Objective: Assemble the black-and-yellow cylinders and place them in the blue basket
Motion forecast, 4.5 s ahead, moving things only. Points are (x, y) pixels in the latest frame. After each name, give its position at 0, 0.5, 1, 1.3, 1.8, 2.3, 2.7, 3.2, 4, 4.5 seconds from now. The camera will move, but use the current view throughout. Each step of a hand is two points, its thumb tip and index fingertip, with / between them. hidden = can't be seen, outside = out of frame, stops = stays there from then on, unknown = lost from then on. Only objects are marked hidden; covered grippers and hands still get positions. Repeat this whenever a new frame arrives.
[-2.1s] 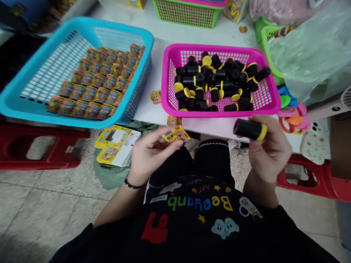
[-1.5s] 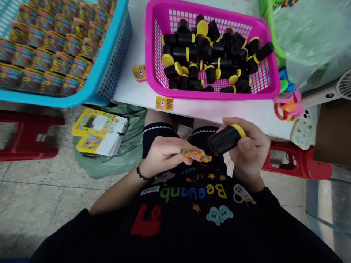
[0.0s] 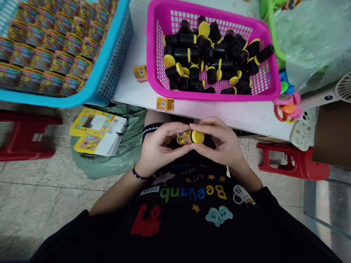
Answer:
black cylinder with yellow cap: (192, 137) (191, 137) (190, 136) (192, 136) (184, 128) (191, 135) (191, 140) (187, 145) outside hidden
yellow printed label sleeve: (185, 137) (185, 139) (185, 137) (189, 137) (182, 130) (190, 140) (189, 143) hidden hidden hidden
left hand: (194, 146)/(190, 127) (195, 150)/(187, 126) (195, 145)/(195, 126) (196, 143)/(197, 126) (193, 134)/(171, 103) (205, 142)/(196, 117) (207, 145)/(202, 118) (206, 158)/(202, 120) outside unknown
right hand: (191, 144)/(186, 127) (195, 146)/(194, 130) (196, 138)/(194, 129) (195, 136)/(194, 129) (184, 144)/(181, 118) (192, 145)/(186, 124) (194, 146)/(190, 131) (186, 159)/(182, 150) (209, 137)/(200, 133) (226, 127)/(217, 123)

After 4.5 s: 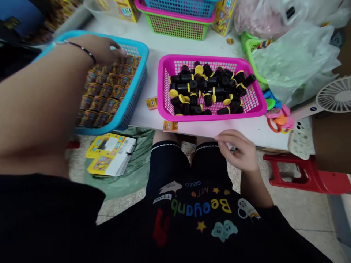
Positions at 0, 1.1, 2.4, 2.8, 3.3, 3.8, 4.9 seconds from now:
black cylinder with yellow cap: hidden (204, 93) (200, 142) (198, 144) (196, 149) (190, 144) (186, 144)
yellow printed label sleeve: hidden (171, 127) (187, 149) (186, 150) (185, 153) (185, 146) (185, 148)
right hand: (222, 142)/(213, 139) (204, 100)/(206, 90) (199, 146)/(213, 142) (193, 157)/(206, 144) (197, 156)/(196, 140) (193, 154)/(196, 138) (185, 154)/(181, 143)

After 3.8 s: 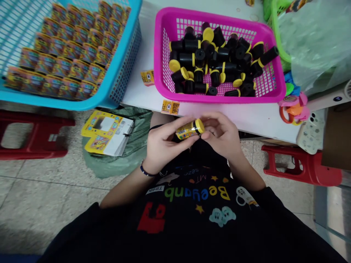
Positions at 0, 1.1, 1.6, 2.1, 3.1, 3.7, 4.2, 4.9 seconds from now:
black cylinder with yellow cap: (192, 129) (188, 128) (184, 139) (187, 138) outside hidden hidden hidden
black cylinder with yellow cap: hidden hidden hidden hidden hidden hidden (215, 80) (222, 122)
yellow printed label sleeve: hidden hidden hidden hidden hidden (171, 106) (171, 107) (193, 134)
left hand: (198, 138)/(194, 116) (198, 138)/(192, 103) (201, 152)/(207, 108) (202, 145)/(193, 107) outside/(99, 7) (171, 126)/(169, 119) (162, 117)/(169, 116) (197, 134)/(193, 139)
right hand: (196, 141)/(200, 123) (186, 139)/(182, 127) (184, 153)/(173, 144) (184, 150)/(175, 143) (215, 144)/(206, 140) (210, 85)/(212, 85) (211, 91)/(213, 86) (221, 127)/(226, 116)

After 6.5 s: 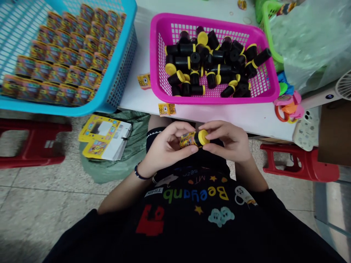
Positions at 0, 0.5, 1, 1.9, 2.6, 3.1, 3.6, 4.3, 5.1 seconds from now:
black cylinder with yellow cap: (198, 138) (195, 132) (192, 134) (186, 151) (167, 125) outside hidden hidden hidden
black cylinder with yellow cap: (228, 91) (228, 91) (228, 91) (228, 91) (228, 91) (228, 91) (228, 91) (230, 74) (223, 113)
yellow printed label sleeve: hidden hidden hidden hidden hidden hidden (167, 109) (166, 110) (149, 118)
left hand: (199, 149)/(196, 132) (200, 142)/(196, 132) (201, 147)/(184, 114) (202, 164)/(206, 127) (178, 134)/(165, 123) outside outside (160, 120)/(171, 114) (146, 121)/(152, 120)
right hand: (201, 150)/(205, 138) (199, 142)/(201, 125) (194, 145)/(184, 130) (185, 168)/(179, 155) (190, 144)/(190, 133) (221, 135)/(217, 129) (244, 91)/(239, 85) (227, 87)/(226, 72) (224, 116)/(220, 101)

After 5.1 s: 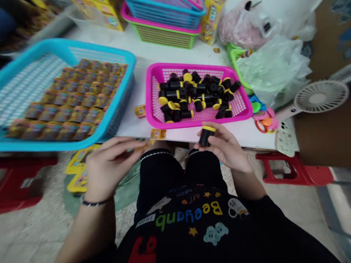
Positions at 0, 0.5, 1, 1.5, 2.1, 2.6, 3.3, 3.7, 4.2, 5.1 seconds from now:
black cylinder with yellow cap: (206, 136) (206, 140) (206, 143) (206, 146) (196, 152) (187, 154) (182, 161) (179, 171) (178, 165) (53, 43)
yellow printed label sleeve: (145, 145) (162, 147) (179, 150) (194, 152) (188, 156) (183, 157) hidden hidden hidden hidden

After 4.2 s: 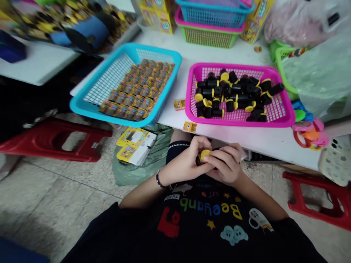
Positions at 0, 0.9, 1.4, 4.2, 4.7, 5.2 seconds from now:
black cylinder with yellow cap: (204, 156) (132, 46) hidden hidden hidden hidden
large pink mesh basket: hidden outside outside (232, 55) (234, 78) (234, 77)
small translucent white plastic bag: hidden outside outside (234, 73) (233, 93) (230, 95)
left hand: (213, 164)/(213, 148) (150, 37)/(144, 36) (151, 52)/(146, 47) outside unknown
right hand: (203, 164)/(202, 161) (255, 134)/(258, 130) (253, 134)/(254, 132) (291, 125)/(298, 110) (283, 99)/(281, 101) unknown

